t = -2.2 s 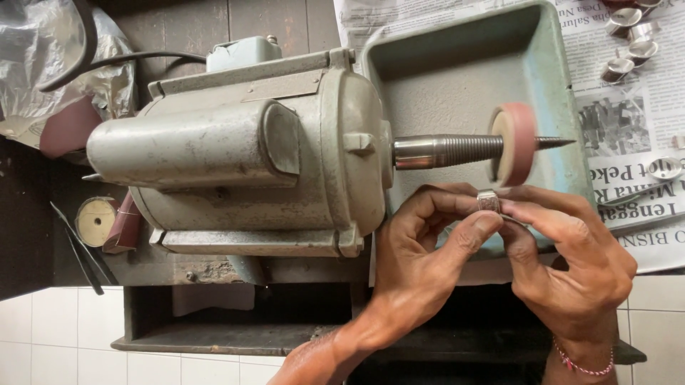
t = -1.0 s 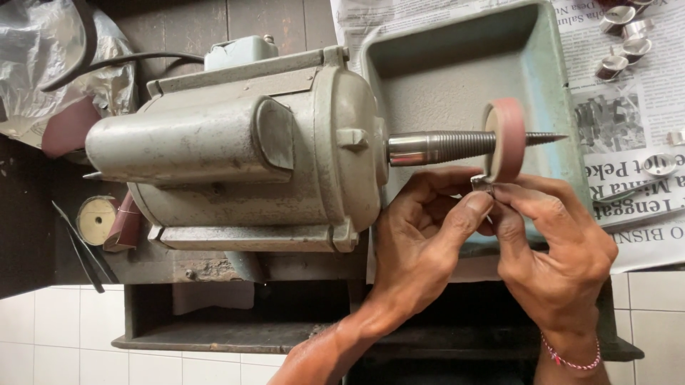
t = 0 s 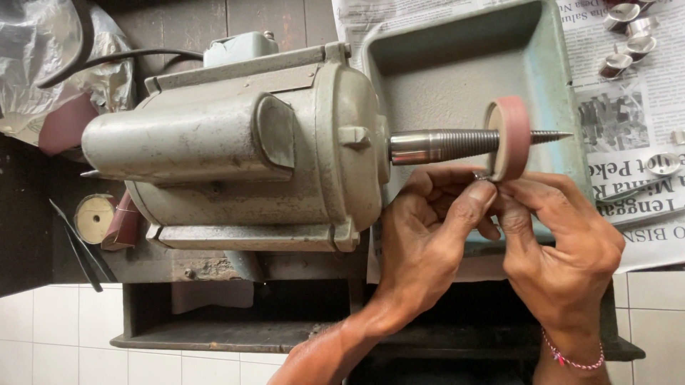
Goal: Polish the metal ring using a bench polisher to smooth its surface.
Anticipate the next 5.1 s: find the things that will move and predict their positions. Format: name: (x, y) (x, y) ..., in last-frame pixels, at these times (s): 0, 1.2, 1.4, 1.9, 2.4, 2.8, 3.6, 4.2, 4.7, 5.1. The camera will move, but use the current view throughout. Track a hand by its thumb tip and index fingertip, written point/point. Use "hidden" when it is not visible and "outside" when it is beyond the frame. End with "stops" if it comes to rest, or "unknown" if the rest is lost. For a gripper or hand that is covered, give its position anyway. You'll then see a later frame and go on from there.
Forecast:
left hand: (487, 186)/(485, 175) (480, 196)/(471, 171) (482, 189)/(475, 169) (481, 185)/(475, 168) (481, 181)/(474, 168) (484, 198)/(477, 174) (488, 205)/(482, 176) (487, 191)/(482, 170) (485, 186)/(479, 171) (487, 183)/(483, 175)

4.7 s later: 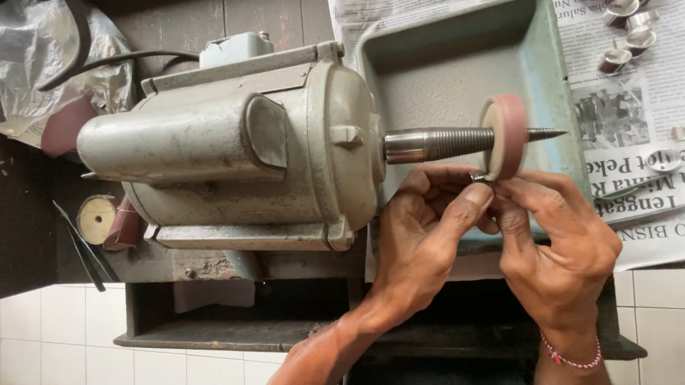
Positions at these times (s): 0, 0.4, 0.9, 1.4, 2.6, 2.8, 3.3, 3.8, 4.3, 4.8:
wide silver ring: (481, 178) (480, 176) (480, 182) (478, 177) (490, 200) (488, 193) (485, 185) (482, 178) stops
left hand: (480, 192)/(475, 176) (482, 188)/(479, 180) (478, 196)/(477, 172) (480, 189)/(480, 173) (479, 215)/(489, 183) (482, 208)/(489, 184) (485, 197)/(486, 170) (483, 190)/(482, 173) (483, 187)/(484, 178) (477, 191)/(476, 170)
right hand: (510, 188)/(498, 183) (506, 184)/(498, 183) (505, 192)/(499, 189) (506, 185)/(498, 184) (511, 211)/(508, 204) (512, 202)/(505, 195) (513, 189)/(501, 191) (510, 188)/(502, 185) (507, 183)/(503, 184) (502, 187)/(500, 185)

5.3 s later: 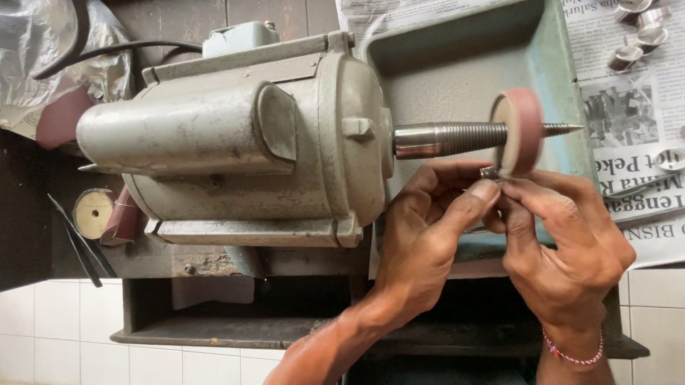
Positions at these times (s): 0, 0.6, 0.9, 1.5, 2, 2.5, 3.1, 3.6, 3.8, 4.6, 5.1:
wide silver ring: (490, 173) (489, 171) (488, 169) (488, 175) (495, 180) (492, 177) (489, 175) (505, 201) (507, 203) (491, 177) (492, 173)
left hand: (490, 190)/(490, 170) (489, 183)/(487, 170) (488, 180)/(487, 169) (488, 189)/(485, 174) (494, 192)/(495, 179) (493, 186)/(495, 176) (489, 184)/(487, 175) (506, 218)/(492, 187) (508, 222)/(494, 190) (493, 191)/(485, 172) (492, 184)/(485, 169)
right hand: (514, 189)/(508, 182) (512, 183)/(509, 179) (511, 177)/(510, 178) (515, 187)/(506, 181) (521, 191)/(512, 190) (522, 187)/(510, 187) (513, 187)/(508, 188) (519, 204)/(513, 199) (521, 204)/(520, 204) (513, 189)/(506, 182) (514, 182)/(506, 181)

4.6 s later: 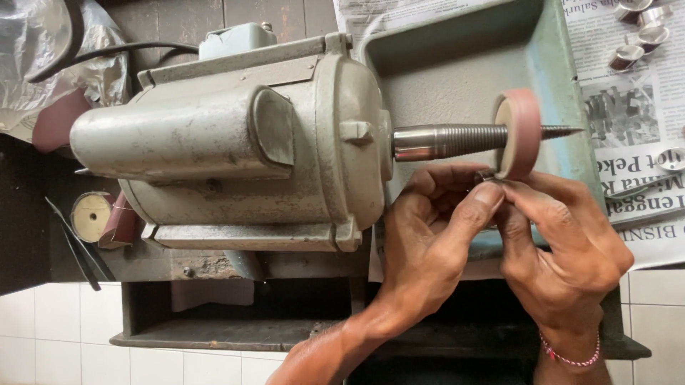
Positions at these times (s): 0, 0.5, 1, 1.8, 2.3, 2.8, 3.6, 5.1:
wide silver ring: (487, 178) (488, 173) (496, 200) (511, 200) (505, 193) (511, 189) (508, 194) (507, 195)
left hand: (489, 191)/(481, 173) (488, 185)/(481, 169) (497, 220)/(487, 186) (495, 216)/(493, 192) (499, 209)/(501, 186) (503, 202)/(504, 181) (497, 211)/(496, 183) (500, 212)/(496, 190)
right hand: (510, 189)/(503, 183) (511, 183)/(503, 182) (516, 207)/(511, 206) (545, 210)/(524, 204) (529, 203)/(520, 196) (539, 189)/(536, 190) (535, 191)/(536, 183) (524, 196)/(530, 186)

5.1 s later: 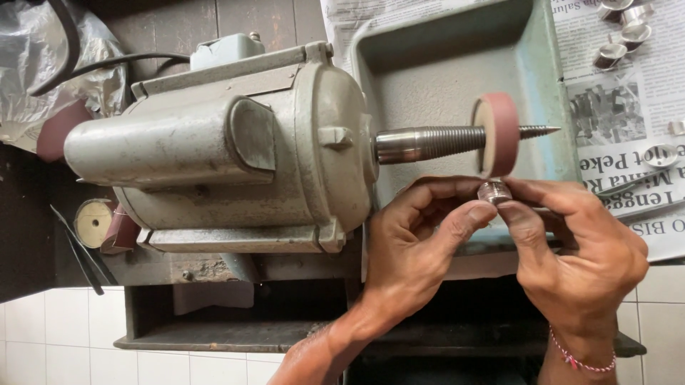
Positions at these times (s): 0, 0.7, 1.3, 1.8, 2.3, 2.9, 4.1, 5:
wide silver ring: (495, 194) (484, 183) (482, 180) (484, 180) (502, 211) (490, 195) (485, 182) (490, 196)
left hand: (486, 210)/(483, 189) (471, 188)/(470, 173) (473, 183)/(472, 172) (473, 184)/(473, 171) (492, 229)/(489, 199) (481, 210)/(479, 188) (475, 181)/(479, 167) (488, 212)/(485, 172)
right hand: (513, 195)/(519, 184) (497, 191)/(507, 178) (498, 188)/(505, 175) (495, 186)/(505, 177) (514, 203)/(531, 196) (508, 199)/(514, 188) (493, 185)/(504, 171) (520, 191)/(503, 179)

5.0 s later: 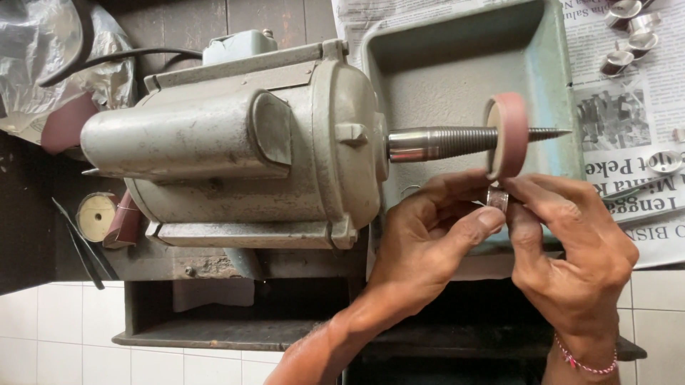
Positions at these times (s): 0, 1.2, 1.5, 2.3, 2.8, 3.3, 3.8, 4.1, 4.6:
wide silver ring: (498, 199) (492, 189) (486, 186) (487, 184) (520, 219) (519, 220) (514, 213) (500, 201) (487, 184)
left hand: (496, 215)/(492, 175) (476, 189)/(481, 177) (477, 184)/(480, 175) (470, 178)/(480, 172) (504, 233)/(509, 208) (503, 232)/(508, 210) (496, 224)/(504, 203) (485, 210)/(488, 196) (475, 189)/(478, 175)
right hand: (527, 195)/(510, 183) (504, 188)/(520, 185) (501, 184)/(517, 184) (500, 186)/(518, 183) (531, 216)/(558, 213) (532, 220)/(561, 217) (530, 215)/(555, 212) (516, 206)/(530, 194) (501, 190)/(510, 189)

